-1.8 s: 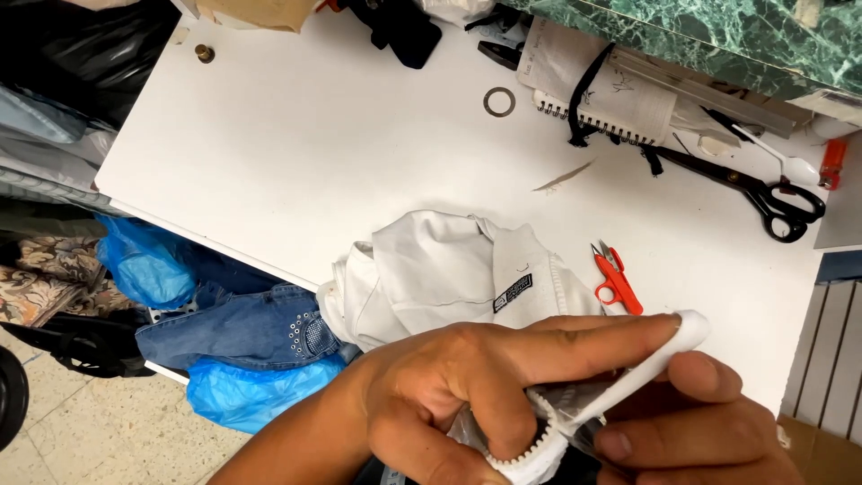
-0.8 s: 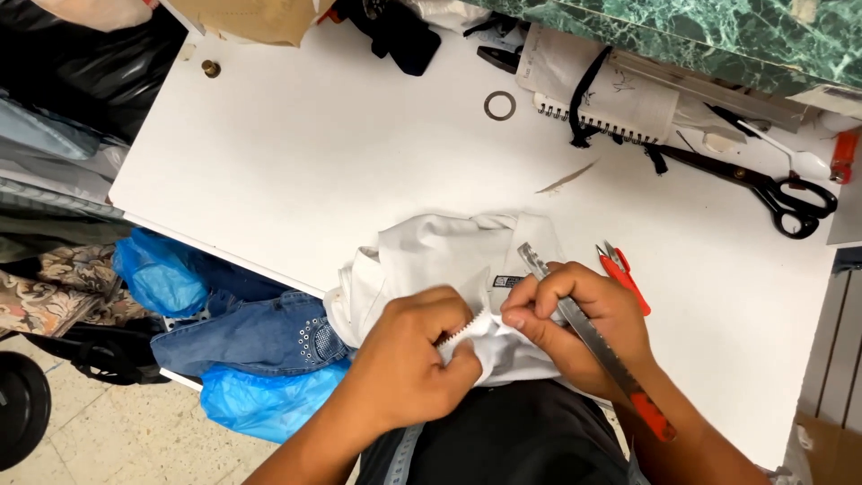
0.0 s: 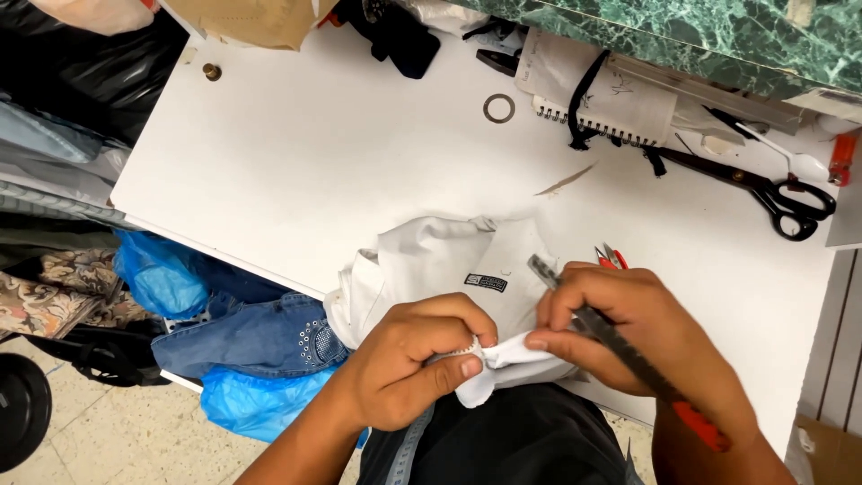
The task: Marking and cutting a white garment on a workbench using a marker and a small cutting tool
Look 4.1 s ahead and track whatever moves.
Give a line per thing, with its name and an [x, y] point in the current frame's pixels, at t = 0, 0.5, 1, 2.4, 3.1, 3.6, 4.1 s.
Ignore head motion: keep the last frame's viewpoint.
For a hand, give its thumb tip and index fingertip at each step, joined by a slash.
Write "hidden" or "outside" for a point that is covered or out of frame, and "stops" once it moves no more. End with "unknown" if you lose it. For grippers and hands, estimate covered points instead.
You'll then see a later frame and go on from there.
white zippered garment: [451, 286] [447, 275] [448, 272] [468, 276] [466, 276] [473, 270] [467, 278]
metal utility knife with red end: [630, 356] [638, 376] [614, 421] [631, 415] [639, 422] [687, 378] [616, 358]
left hand: [478, 356]/[461, 373] [504, 350]/[503, 365] [514, 314]/[505, 338] [536, 390]/[514, 398] [535, 395]/[509, 401] [516, 382]/[500, 382] [516, 337]/[503, 333]
right hand: [532, 345]/[559, 333] [567, 339]/[553, 327] [591, 384]/[571, 370] [612, 406]/[638, 411] [623, 403]/[644, 411] [665, 381]/[665, 346] [535, 331]/[560, 341]

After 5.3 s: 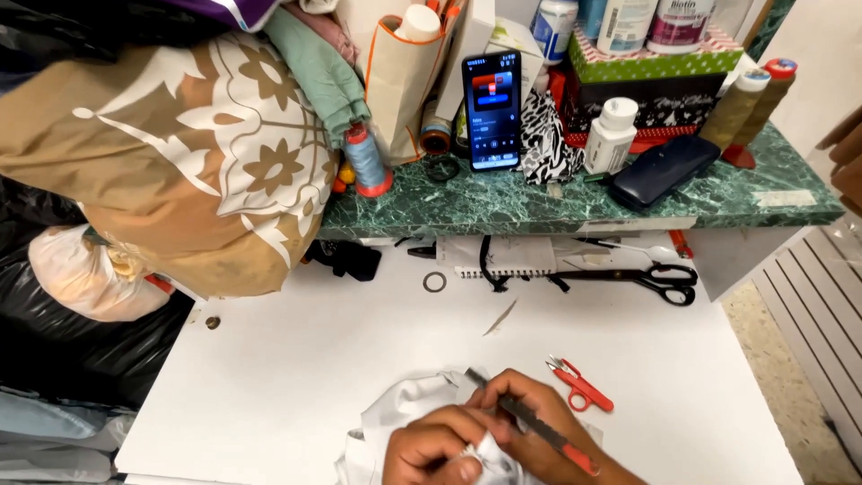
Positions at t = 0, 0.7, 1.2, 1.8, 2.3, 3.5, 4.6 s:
white zippered garment: [424, 418] [397, 405] [392, 405] [393, 405] [391, 405] [412, 396] [407, 405]
metal utility knife with red end: [533, 423] [566, 478] [564, 474] [559, 470] [566, 475] [543, 417] [517, 453]
left hand: [481, 460]/[473, 470] [468, 430]/[470, 452] [461, 424]/[450, 445] [462, 426]/[452, 443] [465, 437]/[449, 451] [437, 425]/[430, 445] [447, 434]/[451, 444]
right hand: [488, 431]/[486, 409] [544, 474]/[559, 467] [540, 469]/[558, 462] [533, 463]/[547, 454] [548, 470]/[556, 459] [465, 410]/[502, 407] [452, 440]/[479, 439]

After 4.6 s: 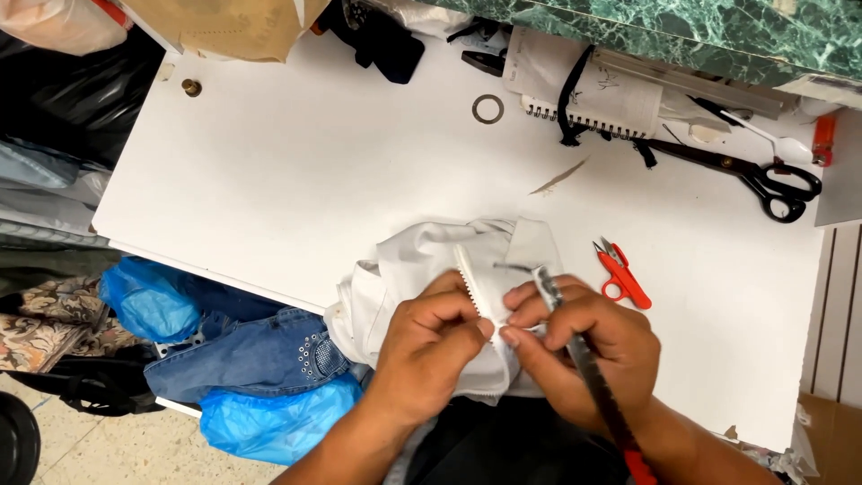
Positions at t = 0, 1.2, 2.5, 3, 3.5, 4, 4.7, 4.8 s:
white zippered garment: [451, 276] [426, 272] [440, 268] [440, 267] [453, 260] [479, 283] [464, 291] [465, 289]
metal utility knife with red end: [595, 384] [618, 419] [636, 425] [620, 425] [608, 428] [627, 390] [619, 362] [616, 356]
left hand: [493, 321]/[495, 334] [525, 338]/[523, 341] [527, 365]/[521, 361] [540, 358]/[541, 363] [537, 363]/[540, 362] [502, 354]/[506, 355] [486, 319]/[470, 331] [469, 305]/[467, 329]
right hand: [504, 337]/[545, 350] [587, 395]/[628, 399] [609, 394]/[638, 400] [575, 391]/[593, 388] [567, 391]/[589, 400] [535, 359]/[555, 350] [510, 314]/[545, 319] [506, 307]/[540, 312]

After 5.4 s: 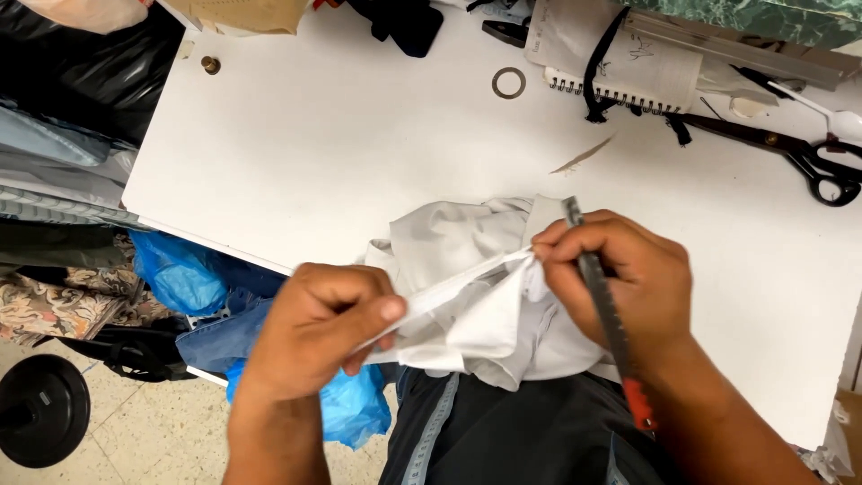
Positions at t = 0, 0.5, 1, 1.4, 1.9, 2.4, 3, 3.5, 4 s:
white zippered garment: [471, 283] [458, 265] [456, 261] [447, 263] [461, 270] [446, 258] stops
metal utility knife with red end: [609, 317] [606, 359] [614, 377] [624, 380] [638, 371] [649, 354] [631, 343] [633, 360] [615, 355]
left hand: [407, 308]/[383, 346] [523, 319]/[506, 295] [499, 303]/[500, 314] [495, 343]/[487, 346] [515, 321]/[518, 318] [536, 328]/[505, 301] [507, 307]/[503, 309] [506, 308]/[499, 319] [509, 301]/[485, 318]
right hand: [540, 257]/[552, 261] [529, 306]/[554, 310] [544, 326]/[569, 337] [546, 336]/[574, 342] [536, 322]/[559, 318] [540, 303]/[582, 308] [536, 303]/[573, 299] [531, 315]/[569, 312] [540, 291]/[581, 298]

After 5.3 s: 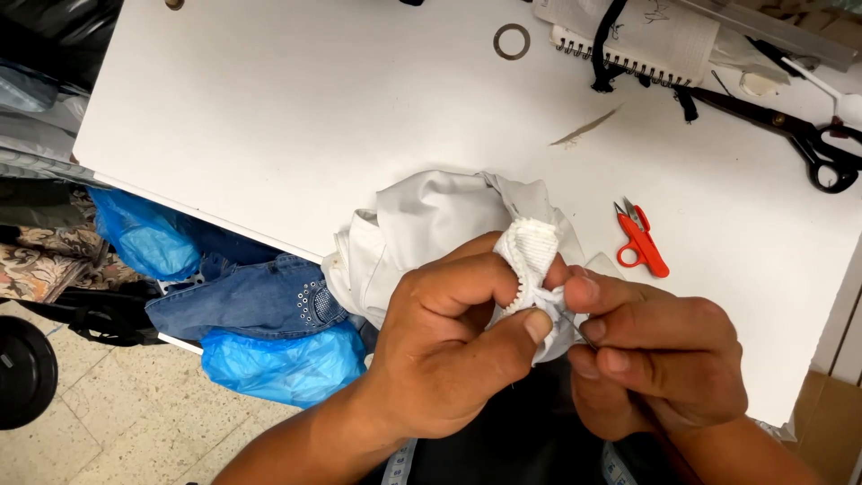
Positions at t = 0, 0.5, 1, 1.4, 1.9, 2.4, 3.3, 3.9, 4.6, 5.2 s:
white zippered garment: [444, 240] [443, 244] [445, 243] [463, 232] [481, 246] [447, 241] [421, 220] [422, 232] [427, 234] [433, 237]
metal utility knife with red end: [640, 401] [649, 413] [657, 407] [625, 359] [615, 382] [611, 375] [559, 386] [578, 396] [595, 406] [609, 414]
left hand: [543, 318]/[515, 331] [552, 335]/[518, 346] [540, 340]/[519, 342] [510, 308]/[502, 309] [516, 325]/[509, 333] [507, 328]/[501, 341] [469, 279]/[456, 302] [495, 325]/[491, 324] [510, 348]/[511, 348] [519, 367]/[521, 367]
right hand: [589, 355]/[605, 356] [613, 374]/[634, 376] [609, 365]/[629, 364] [515, 304]/[538, 304] [524, 313]/[562, 328] [523, 316]/[568, 336] [528, 381]/[513, 337] [551, 375]/[567, 366] [571, 377]/[593, 379] [581, 391]/[614, 410]

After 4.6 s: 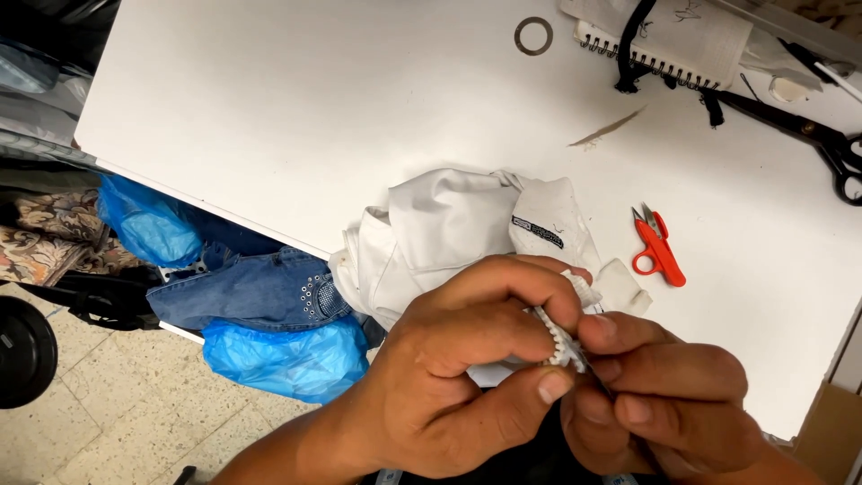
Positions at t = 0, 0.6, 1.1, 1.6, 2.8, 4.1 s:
white zippered garment: [458, 245] [463, 247] [465, 233] [459, 235] [460, 247] [517, 258]
metal utility knife with red end: [633, 434] [645, 441] [649, 393] [626, 380] [623, 420] [568, 313]
left hand: [558, 381]/[553, 376] [563, 397]/[561, 395] [527, 351]/[536, 340] [524, 321]/[507, 333] [547, 343]/[525, 351] [479, 298]/[475, 278]
right hand: [605, 400]/[632, 407] [615, 415]/[650, 438] [560, 343]/[588, 343] [554, 327]/[594, 343] [599, 402]/[635, 394] [520, 330]/[544, 330]

